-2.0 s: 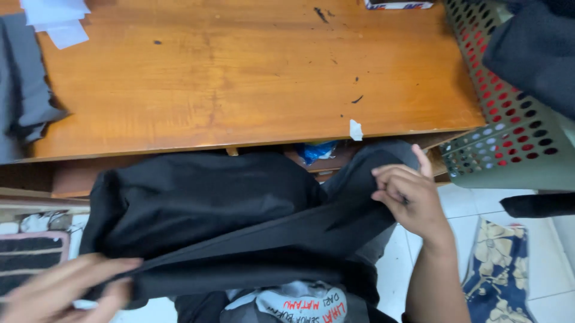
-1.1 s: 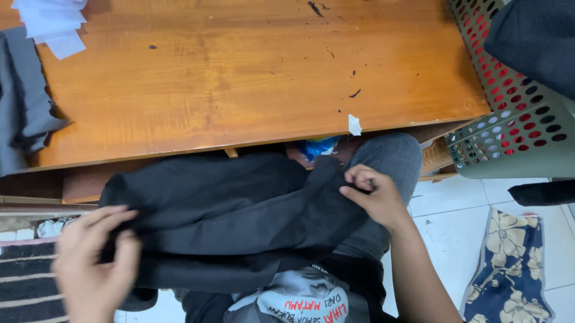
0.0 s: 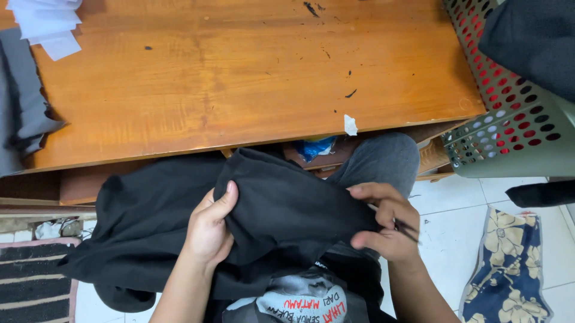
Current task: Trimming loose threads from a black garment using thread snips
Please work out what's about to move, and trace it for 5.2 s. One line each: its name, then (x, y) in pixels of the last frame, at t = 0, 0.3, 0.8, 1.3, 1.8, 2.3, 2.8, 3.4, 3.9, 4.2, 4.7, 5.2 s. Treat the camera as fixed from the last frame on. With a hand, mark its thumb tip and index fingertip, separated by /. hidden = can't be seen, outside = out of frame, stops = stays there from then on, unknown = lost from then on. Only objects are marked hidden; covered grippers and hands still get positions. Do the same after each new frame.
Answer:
black garment: (220, 224) (218, 227) (214, 224) (224, 228) (223, 230) (223, 230) (222, 231) (222, 233) (223, 231) (223, 231) (198, 228) (212, 230)
black thread snips: (400, 227) (407, 238) (433, 246) (412, 219) (390, 230) (402, 218) (387, 230) (388, 234) (382, 220) (369, 224) (480, 210) (367, 207)
left hand: (234, 179)/(249, 188) (234, 184)/(254, 193) (230, 196)/(249, 186) (215, 210)/(234, 196) (212, 216)/(230, 218) (212, 221)/(228, 222) (213, 221)/(227, 227) (213, 221)/(230, 225) (214, 221)/(231, 225) (214, 221)/(231, 225) (252, 224)/(256, 222) (331, 238)/(312, 229)
right hand: (354, 241)/(391, 233) (348, 219)/(383, 239) (399, 217)/(413, 243) (378, 230)/(388, 236) (342, 240)/(387, 246) (355, 215)/(390, 233) (340, 229)/(380, 244) (340, 248)/(388, 246) (338, 226)/(376, 234) (326, 229)/(366, 234) (437, 185)/(448, 217) (319, 210)/(359, 221)

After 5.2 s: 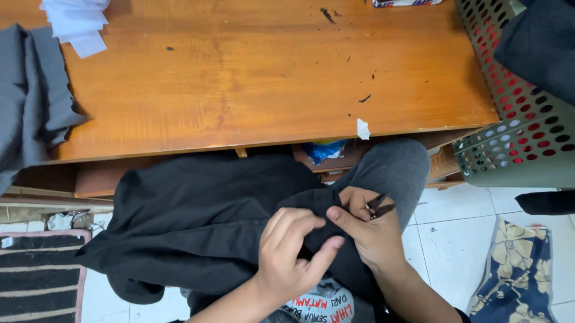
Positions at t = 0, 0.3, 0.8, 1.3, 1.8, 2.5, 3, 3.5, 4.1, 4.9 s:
black garment: (225, 224) (224, 225) (225, 224) (225, 224) (225, 223) (221, 225) (222, 224) (223, 223) (224, 222) (238, 212)
black thread snips: (376, 208) (378, 215) (389, 199) (397, 196) (378, 206) (327, 250) (329, 248) (328, 246) (328, 243) (378, 203)
left hand: (341, 237)/(322, 227) (327, 226)/(314, 218) (302, 218)/(314, 219) (306, 245)/(322, 231) (321, 255)/(321, 257) (318, 262)/(313, 261) (320, 258)/(315, 260) (319, 258)/(314, 258) (316, 253)/(310, 253) (249, 217)/(238, 220)
right hand: (329, 210)/(368, 222) (340, 207)/(369, 229) (347, 193)/(385, 211) (356, 189)/(389, 210) (343, 191)/(372, 214) (337, 257)/(326, 238) (333, 253)/(328, 240) (333, 251)/(328, 238) (333, 246)/(327, 236) (351, 199)/(373, 213)

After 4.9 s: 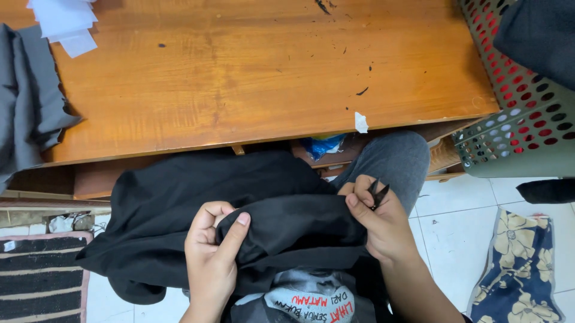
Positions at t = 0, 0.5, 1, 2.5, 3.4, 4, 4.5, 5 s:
black garment: (234, 211) (220, 212) (215, 217) (225, 218) (219, 217) (227, 218) stops
black thread snips: (376, 197) (363, 213) (368, 256) (371, 206) (363, 208) (371, 205) (371, 208) (369, 211)
left hand: (244, 215)/(233, 218) (257, 246)/(243, 237) (295, 239)/(298, 240) (315, 269)/(288, 268) (269, 236)/(271, 226) (228, 212)/(234, 221) (223, 216)/(226, 227) (257, 233)/(240, 200)
right hand: (348, 195)/(371, 207) (339, 205)/(361, 214) (330, 242)/(356, 253) (337, 215)/(368, 214) (342, 201)/(362, 210) (347, 206)/(369, 209) (354, 215)/(370, 210) (348, 227)/(367, 215)

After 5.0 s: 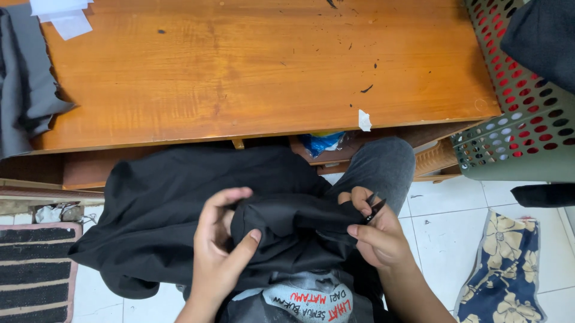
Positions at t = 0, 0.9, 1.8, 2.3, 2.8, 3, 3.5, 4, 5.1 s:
black thread snips: (372, 211) (361, 202) (377, 197) (380, 188) (375, 189) stops
left hand: (258, 230)/(241, 196) (310, 242)/(322, 236) (164, 271)/(140, 294) unknown
right hand: (350, 227)/(369, 215) (350, 219)/(358, 209) (364, 218)/(375, 207) (364, 211)/(378, 194) (362, 211)/(372, 198) (366, 208)/(376, 199) (364, 203)/(374, 196) (360, 203)/(371, 195) (359, 207)/(371, 195)

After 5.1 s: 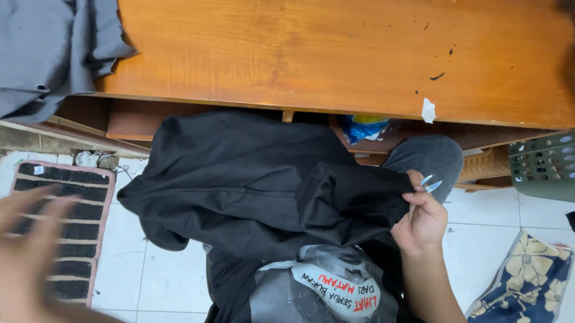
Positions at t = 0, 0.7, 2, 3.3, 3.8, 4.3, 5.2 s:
black garment: (265, 187) (267, 187) (268, 188) (271, 187) (282, 189) (207, 32) (214, 22)
black thread snips: (427, 187) (427, 189) (432, 188) (435, 187) (537, 207) outside outside
left hand: (111, 193)/(91, 188) (55, 204)/(51, 198) outside outside (154, 182)/(151, 175) outside (214, 90)/(217, 66)
right hand: (405, 202)/(420, 191) (407, 202)/(420, 192) (413, 198)/(424, 196) (417, 195)/(428, 192) (491, 182)/(526, 203) outside outside

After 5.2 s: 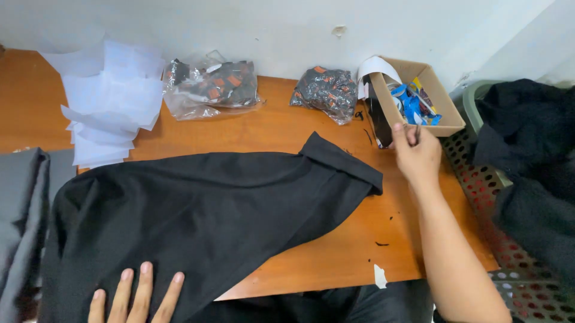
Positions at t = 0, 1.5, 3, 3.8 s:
black garment: (175, 224) (171, 223) (200, 222) (196, 224)
black thread snips: (416, 135) (324, 118) (415, 170) (405, 135)
left hand: (172, 297)/(177, 271) (157, 264)/(156, 257) (163, 304)/(171, 271) (160, 307)/(176, 266)
right hand: (395, 127)/(411, 146) (319, 127)/(334, 131) (390, 161)/(402, 172) (365, 134)/(396, 143)

